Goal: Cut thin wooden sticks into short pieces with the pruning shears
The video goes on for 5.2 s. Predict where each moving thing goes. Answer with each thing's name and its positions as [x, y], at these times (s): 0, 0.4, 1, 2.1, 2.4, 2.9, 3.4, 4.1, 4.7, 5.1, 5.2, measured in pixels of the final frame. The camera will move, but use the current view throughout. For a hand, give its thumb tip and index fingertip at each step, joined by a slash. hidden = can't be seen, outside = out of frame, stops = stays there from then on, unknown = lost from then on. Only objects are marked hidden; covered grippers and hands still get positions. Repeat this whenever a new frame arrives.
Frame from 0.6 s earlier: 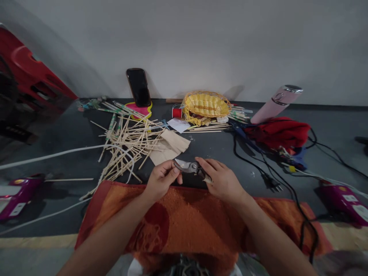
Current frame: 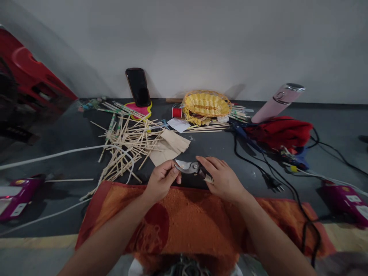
pruning shears with red and white handles: [197, 169] [197, 170] [199, 169] [222, 160] [222, 160] [219, 157] [228, 148] [205, 161] [197, 165] stops
short thin wooden stick: [174, 167] [174, 167] [175, 166] [189, 176] [192, 179] [186, 171] [186, 170] [178, 160] [174, 160] stops
left hand: [179, 168]/[179, 176] [178, 167]/[179, 176] [179, 165]/[179, 171] [187, 177]/[188, 179] [189, 181]/[190, 182] [185, 175]/[186, 176] [184, 172]/[185, 174] [178, 163]/[179, 162] [178, 163]/[179, 164] [179, 164]/[179, 167] [179, 164]/[179, 167]
right hand: [207, 176]/[197, 158] [205, 177]/[196, 159] [206, 177]/[198, 159] [207, 167]/[205, 174] [202, 169]/[198, 180] [219, 165]/[223, 163] [222, 158]/[221, 155] [214, 173]/[205, 168] [209, 178]/[200, 169] stops

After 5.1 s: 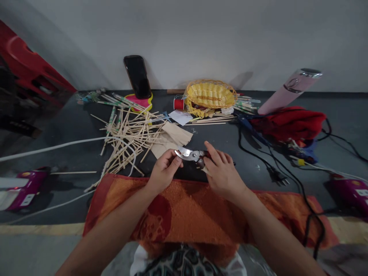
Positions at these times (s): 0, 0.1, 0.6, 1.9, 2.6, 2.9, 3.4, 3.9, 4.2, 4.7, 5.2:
right hand: [210, 170]/[203, 162] [209, 170]/[202, 162] [210, 170]/[202, 161] [208, 171]/[202, 153] stops

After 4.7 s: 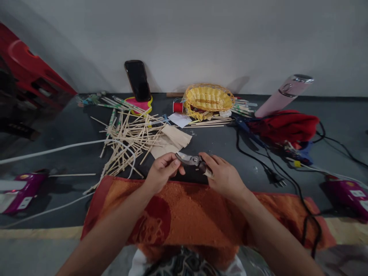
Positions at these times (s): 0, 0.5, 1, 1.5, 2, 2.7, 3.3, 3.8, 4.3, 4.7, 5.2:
pruning shears with red and white handles: [199, 163] [200, 163] [200, 162] [200, 163] [205, 161] [222, 154] stops
short thin wooden stick: [175, 158] [176, 159] [176, 159] [176, 159] [175, 157] [194, 176] [192, 175] [185, 167] [190, 170] [190, 169] [189, 167]
short wooden stick piece: hidden hidden hidden hidden hidden hidden hidden hidden [194, 170] [194, 169] [185, 166]
left hand: [181, 161]/[180, 165] [181, 162]/[181, 169] [181, 161]/[182, 163] [180, 161]/[181, 170] [177, 159]/[177, 166] [193, 177]/[193, 178] [189, 176]/[191, 180] [184, 168]/[184, 170] [189, 168]/[192, 171] [190, 169]/[191, 169] [191, 171]/[193, 172]
right hand: [207, 170]/[201, 155] [208, 170]/[200, 153] [208, 169]/[201, 153] [209, 169]/[200, 154] [210, 165]/[205, 148] [202, 170]/[199, 181] [197, 171]/[195, 186] [212, 161]/[207, 172] [197, 172]/[194, 171] [197, 172]/[193, 170] [195, 175]/[196, 177]

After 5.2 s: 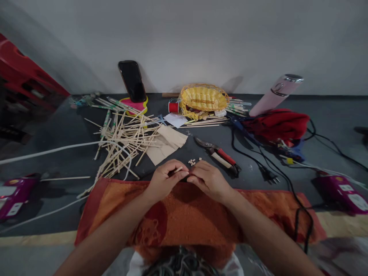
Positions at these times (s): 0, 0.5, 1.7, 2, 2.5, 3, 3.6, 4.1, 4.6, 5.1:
pruning shears with red and white handles: [217, 154] [216, 152] [198, 158] [197, 159] [198, 159] [201, 156] [202, 155] [197, 157] [196, 159] [208, 151]
short thin wooden stick: [184, 167] [183, 165] [173, 162] [173, 161] [174, 163] [179, 164] hidden hidden hidden hidden
short wooden stick piece: [180, 166] [171, 163] [165, 159] [166, 159] [167, 160] [167, 161] [175, 153] [171, 156] [171, 157] [179, 162]
left hand: [186, 171]/[188, 172] [182, 165]/[184, 163] [176, 161]/[175, 161] [178, 162]/[177, 162] [179, 163]/[178, 165] [178, 163]/[177, 164] [176, 159]/[180, 157] [177, 162]/[181, 163] stops
right hand: [191, 175]/[191, 177] [215, 155]/[218, 156] [208, 169]/[199, 162] [207, 168]/[199, 163] [208, 166]/[202, 163] [210, 162]/[204, 159] [209, 165]/[203, 159] [206, 168]/[199, 161] [203, 168]/[198, 162] [211, 159]/[206, 156]

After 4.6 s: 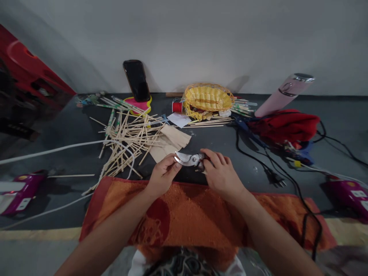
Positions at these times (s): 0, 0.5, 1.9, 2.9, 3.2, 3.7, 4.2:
pruning shears with red and white handles: [200, 160] [212, 152] [226, 152] stops
short wooden stick piece: [175, 157] [183, 162] [193, 173] [192, 174] stops
left hand: [182, 163]/[186, 165] [182, 164]/[187, 164] [191, 173]/[193, 173] [193, 174]/[193, 177] [194, 177]/[194, 180] [191, 175]/[193, 176] [189, 177]/[191, 177]
right hand: [207, 169]/[201, 163] [215, 161]/[210, 156] [196, 173]/[195, 175] [198, 174]/[196, 176] [199, 174]/[197, 178] [198, 173]/[195, 176] [198, 174]/[197, 179]

